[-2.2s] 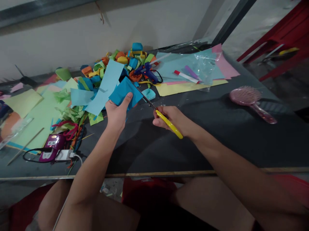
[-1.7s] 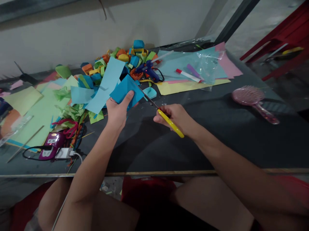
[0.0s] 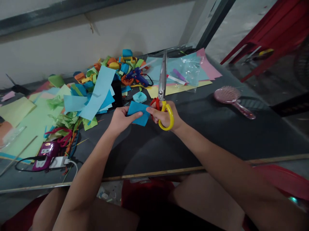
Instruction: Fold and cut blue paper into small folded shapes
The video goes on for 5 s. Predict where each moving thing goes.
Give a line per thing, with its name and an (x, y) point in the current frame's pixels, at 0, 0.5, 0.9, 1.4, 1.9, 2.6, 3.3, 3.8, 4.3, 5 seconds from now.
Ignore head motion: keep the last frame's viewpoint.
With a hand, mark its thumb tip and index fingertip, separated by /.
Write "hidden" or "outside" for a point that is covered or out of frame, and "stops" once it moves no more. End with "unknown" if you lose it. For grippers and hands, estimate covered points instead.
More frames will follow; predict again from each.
scissors with red and yellow handles: (161, 96) (164, 94) (161, 97) (152, 104) (150, 106) (140, 117) (142, 118) (144, 114) (163, 102) (167, 93)
bright blue paper sheet: (139, 113) (138, 110) (139, 110) (140, 120) (137, 115) (112, 103) (114, 103) (121, 104) (140, 121) (134, 108)
left hand: (144, 114)/(140, 114) (139, 106)/(134, 115) (139, 106)/(136, 116) (145, 112)/(142, 115) (137, 107)/(137, 108) (108, 94)/(109, 98) (109, 96)/(107, 97) (116, 96)/(117, 97) (145, 115)/(138, 115) (132, 103)/(129, 97)
right hand: (143, 109)/(152, 112) (146, 107)/(153, 113) (144, 110)/(152, 116) (141, 118)/(149, 117) (139, 119)/(146, 116) (135, 128)/(141, 130) (135, 130)/(154, 128) (139, 121)/(154, 124) (141, 114)/(146, 114) (167, 99)/(171, 95)

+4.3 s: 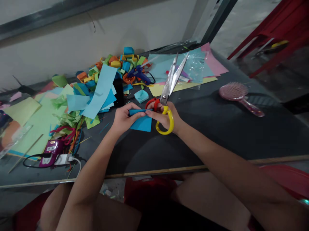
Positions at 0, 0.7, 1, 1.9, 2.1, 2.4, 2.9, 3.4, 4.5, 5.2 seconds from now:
scissors with red and yellow handles: (164, 99) (169, 90) stops
bright blue paper sheet: (141, 119) (136, 106) (140, 108) (154, 102) (156, 99) (150, 94) (135, 92) (143, 101) (144, 100) (142, 121)
left hand: (146, 113)/(140, 113) (134, 101)/(130, 96) (137, 105)/(133, 99) (141, 114)/(139, 118) (145, 116)/(136, 117) (133, 102)/(128, 109) (122, 98)/(115, 102) (128, 101)/(127, 106) (122, 98)/(121, 109) (116, 102)/(117, 91)
right hand: (143, 112)/(148, 113) (170, 97)/(174, 93) (149, 103)/(147, 107) (162, 88)/(164, 98) (169, 85)/(165, 96) (174, 85)/(169, 97) (155, 94)/(156, 95) (154, 95)/(159, 101) (164, 93)/(173, 106) (148, 114)/(156, 115)

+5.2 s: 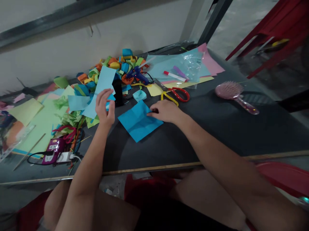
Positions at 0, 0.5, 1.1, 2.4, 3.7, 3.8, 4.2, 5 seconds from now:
bright blue paper sheet: (141, 121) (142, 126) (141, 123) (142, 123) (145, 114) stops
left hand: (115, 102)/(116, 92) (139, 126)/(142, 115) (139, 121)/(137, 108) (144, 128)/(144, 118) (139, 115)/(138, 117) (139, 116)/(138, 118) (137, 113)/(136, 114) (159, 132)/(144, 110)
right hand: (146, 113)/(154, 115) (150, 120)/(144, 119) (151, 134)/(150, 135) (144, 131)/(144, 121) (152, 110)/(153, 111) (151, 111)/(152, 112) (150, 108)/(152, 109) (146, 117)/(139, 107)

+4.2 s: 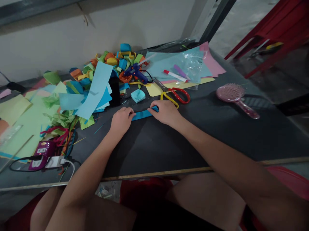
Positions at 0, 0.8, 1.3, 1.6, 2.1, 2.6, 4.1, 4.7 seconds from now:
left hand: (134, 114)/(133, 115) (157, 135)/(141, 111) (150, 127)/(131, 111) (133, 114)/(131, 107) (130, 116)/(127, 108) (131, 116)/(127, 109) (127, 116)/(134, 119) (124, 117)/(131, 120)
right hand: (149, 109)/(150, 110) (144, 119)/(136, 108) (157, 126)/(152, 110) (152, 124)/(152, 110) (135, 108)/(134, 106) (153, 106)/(147, 100) (143, 116)/(141, 119) (158, 112)/(157, 115)

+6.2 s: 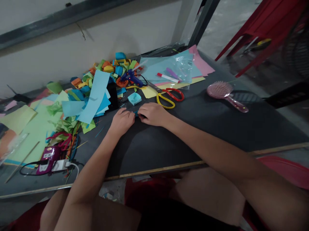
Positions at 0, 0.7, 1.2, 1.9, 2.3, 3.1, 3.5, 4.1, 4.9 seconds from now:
bright blue paper sheet: (136, 115) (139, 115) (138, 114) (129, 99) (139, 108) (134, 116) (132, 123) (133, 120) (138, 114)
left hand: (133, 116)/(134, 117) (134, 118)/(138, 116) (132, 116)/(135, 115) (120, 108)/(121, 105) (134, 117)/(138, 110) (136, 120)/(138, 104) (138, 122)/(141, 106) (134, 119)/(138, 109) (130, 116)/(134, 110)
right hand: (141, 116)/(139, 117) (140, 115)/(140, 117) (145, 111)/(144, 113) (161, 97)/(162, 97) (141, 111)/(139, 112) (139, 120)/(131, 114) (136, 120)/(130, 118) (137, 123)/(135, 124) (138, 127)/(135, 121)

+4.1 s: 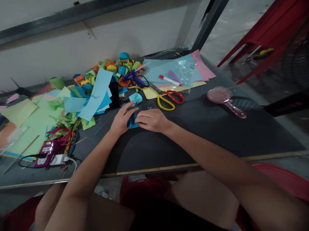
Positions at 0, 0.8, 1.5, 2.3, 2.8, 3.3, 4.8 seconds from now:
bright blue paper sheet: (133, 119) (138, 114) (139, 115) (131, 108) (134, 114) (137, 112) (136, 112)
small light blue folded paper box: (136, 98) (136, 98) (136, 98) (128, 88) (122, 89) stops
left hand: (134, 118)/(138, 109) (130, 115)/(135, 110) (132, 117)/(137, 110) (116, 114)/(122, 116) (124, 115)/(127, 116) (129, 120)/(136, 118) (132, 126)/(136, 123)
right hand: (137, 122)/(135, 123) (137, 126)/(135, 120) (139, 119)/(134, 116) (147, 115)/(140, 118) (146, 124)/(140, 127) (141, 121)/(140, 122) (137, 123)/(142, 115)

